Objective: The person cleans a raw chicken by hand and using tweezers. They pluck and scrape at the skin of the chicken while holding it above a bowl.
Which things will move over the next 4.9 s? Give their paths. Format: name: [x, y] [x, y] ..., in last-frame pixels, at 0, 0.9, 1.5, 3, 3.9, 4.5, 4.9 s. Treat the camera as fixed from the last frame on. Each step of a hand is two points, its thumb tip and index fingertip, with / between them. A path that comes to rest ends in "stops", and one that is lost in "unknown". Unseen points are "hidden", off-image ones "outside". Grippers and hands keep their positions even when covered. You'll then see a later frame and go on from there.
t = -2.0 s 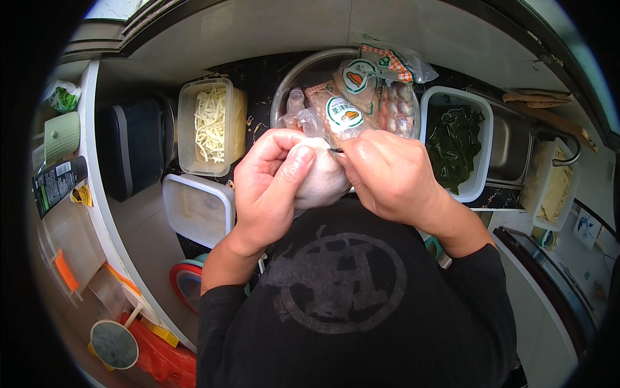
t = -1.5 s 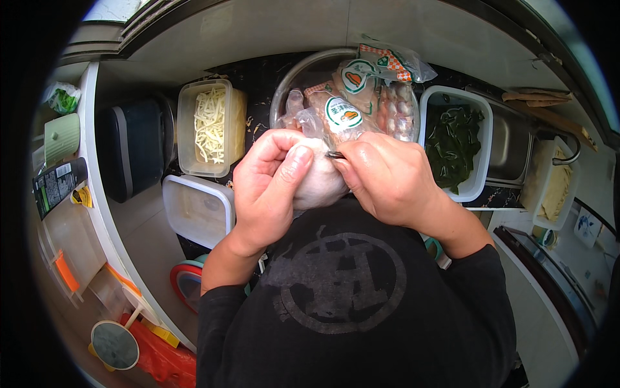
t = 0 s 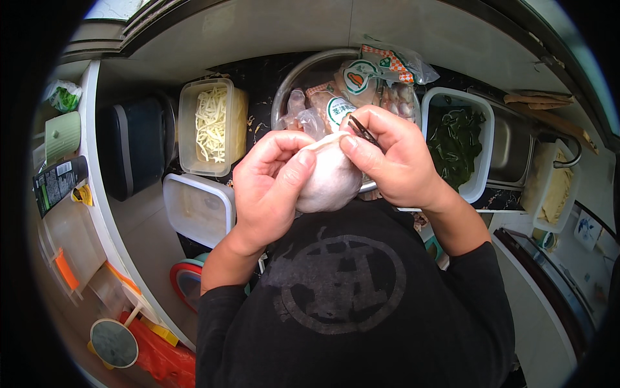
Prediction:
black tweezers: [364, 132] [357, 123] [375, 123] [331, 156] [335, 159] stops
left hand: [309, 158]/[312, 142] [303, 150]/[294, 126] [323, 164]/[319, 139] [318, 163]/[316, 153] [321, 164]/[318, 156] stops
right hand: [344, 145]/[342, 142] [334, 136]/[331, 132] [345, 136]/[341, 130] [342, 165]/[341, 151] [341, 166]/[346, 154] [343, 173]/[347, 162] [341, 167]/[345, 157]

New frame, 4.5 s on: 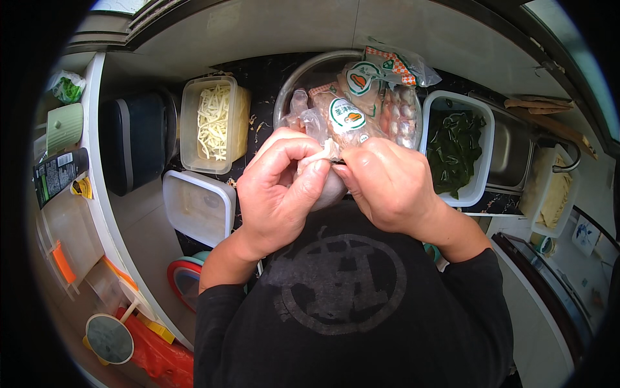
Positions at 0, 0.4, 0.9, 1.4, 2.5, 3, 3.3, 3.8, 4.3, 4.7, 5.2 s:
raw chicken piece: [331, 182] [331, 182] [332, 182] [333, 183] [334, 187] [332, 184] [332, 186] [335, 185] [336, 190] [337, 193] [339, 199]
black tweezers: [339, 161] [338, 160] [339, 159] [340, 160] [340, 165] [348, 168] [362, 163] [367, 154] [365, 159] [365, 164] [364, 166]
left hand: [323, 164]/[321, 155] [324, 164]/[321, 157] [324, 164]/[321, 156] [325, 165]/[322, 157] [327, 169]/[324, 161] [322, 166]/[320, 156] [324, 167]/[322, 157] [329, 165]/[326, 150] [331, 170]/[326, 159] [330, 173]/[322, 166] [328, 176]/[324, 172]
right hand: [346, 171]/[350, 160] [344, 166]/[348, 156] [345, 170]/[350, 158] [344, 170]/[351, 162] [353, 176]/[356, 167] [350, 174]/[353, 164] [341, 169]/[340, 149] [343, 165]/[346, 146] [342, 166]/[346, 154] [342, 173]/[341, 156] [346, 178]/[344, 162]

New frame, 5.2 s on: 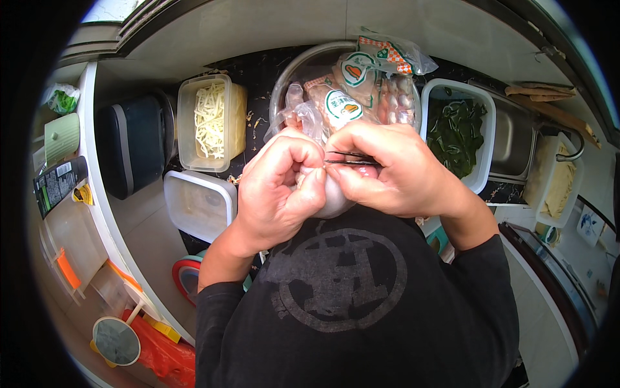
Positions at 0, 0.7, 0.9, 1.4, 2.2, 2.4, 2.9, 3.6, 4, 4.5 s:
raw chicken piece: [332, 194] [330, 196] [329, 196] [326, 181] [323, 180] [324, 181] stops
black tweezers: [356, 159] [355, 161] [351, 157] [342, 152] [326, 157] [326, 157] [325, 159] [326, 158] [327, 161] [326, 164]
left hand: [320, 170]/[315, 167] [321, 175]/[313, 171] [318, 175]/[315, 168] [314, 160]/[312, 154] [314, 161]/[306, 155] [315, 162]/[307, 157] [314, 164]/[306, 158] stops
right hand: [338, 172]/[336, 155] [337, 180]/[331, 164] [332, 176]/[331, 162] [334, 163]/[334, 147] [334, 164]/[340, 160] [335, 165]/[344, 165] [331, 172]/[344, 169] [338, 168]/[344, 162] [339, 171]/[342, 158] [340, 173]/[343, 166]

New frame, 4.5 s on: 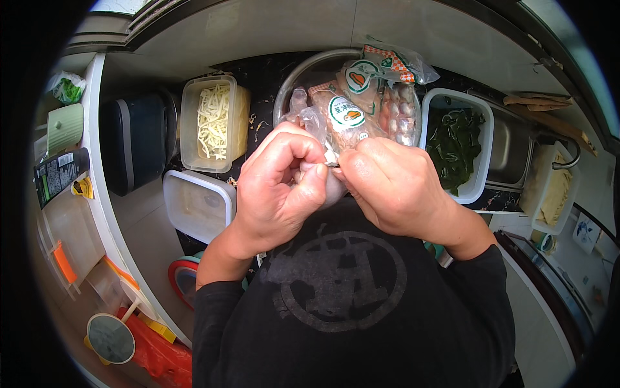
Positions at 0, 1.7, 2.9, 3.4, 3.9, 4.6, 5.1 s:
black tweezers: [334, 166] [336, 167] [353, 167] [361, 159] [359, 165] stops
left hand: [323, 168]/[318, 163] [325, 172]/[318, 165] [324, 173]/[321, 166] [324, 175]/[319, 166] [323, 177]/[320, 170] [325, 180]/[323, 172] [327, 181]/[326, 170]
right hand: [347, 175]/[351, 168] [346, 177]/[352, 168] [344, 172]/[347, 159] [341, 175]/[341, 158] [337, 179]/[336, 162] [343, 181]/[341, 163] [342, 181]/[342, 164]

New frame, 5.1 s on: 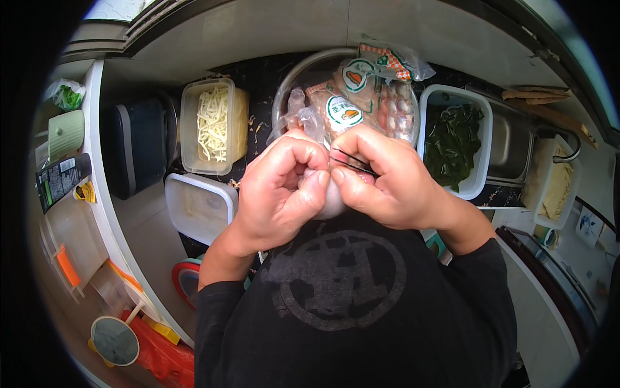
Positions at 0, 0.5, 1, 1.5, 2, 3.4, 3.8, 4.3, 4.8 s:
raw chicken piece: [332, 196] [335, 188] [332, 176] [332, 180] [334, 180] [333, 182] [333, 183] [333, 184] [331, 175]
black tweezers: [356, 164] [361, 156] [339, 155] [336, 160] [338, 157] [336, 163] [337, 164] [335, 164] hidden
left hand: [324, 179]/[323, 169] [327, 169]/[326, 163] [321, 156]/[320, 153] [322, 162]/[318, 160] [321, 164]/[319, 160] [325, 166]/[318, 160] [323, 164]/[319, 160] [323, 165]/[318, 161] [318, 160]/[316, 156]
right hand: [338, 179]/[338, 163] [339, 170]/[340, 152] [347, 168]/[352, 153] [357, 175]/[357, 164] [354, 172]/[360, 166] [341, 172]/[357, 176] [341, 173]/[358, 177] [339, 175]/[358, 177] [343, 163]/[348, 166]

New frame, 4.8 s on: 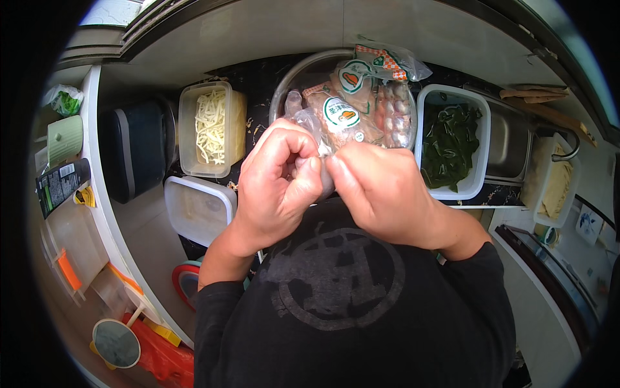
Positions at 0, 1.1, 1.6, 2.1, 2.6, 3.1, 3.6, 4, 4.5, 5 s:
raw chicken piece: [325, 178] [310, 169] [313, 169] [329, 160] [324, 155] [320, 155] [317, 154] [319, 160] stops
black tweezers: hidden [359, 149] [349, 140] [362, 118] [365, 125] [369, 132] [383, 135] [374, 135] [375, 135] [380, 148]
left hand: [313, 163]/[311, 159] [286, 139]/[288, 136] [277, 136]/[278, 131] [334, 172]/[305, 104] [320, 166]/[302, 122] [314, 167]/[300, 132] [321, 167]/[310, 135] [317, 170]/[307, 140] [311, 169]/[300, 137] [304, 164]/[280, 136]
right hand: [338, 166]/[343, 169] [334, 166]/[329, 152] [334, 154]/[336, 153] [344, 130]/[341, 137] [357, 147]/[352, 123] [348, 151]/[348, 136] [354, 155]/[348, 134] [351, 153]/[347, 140] [355, 144]/[345, 130] [362, 148]/[360, 133]

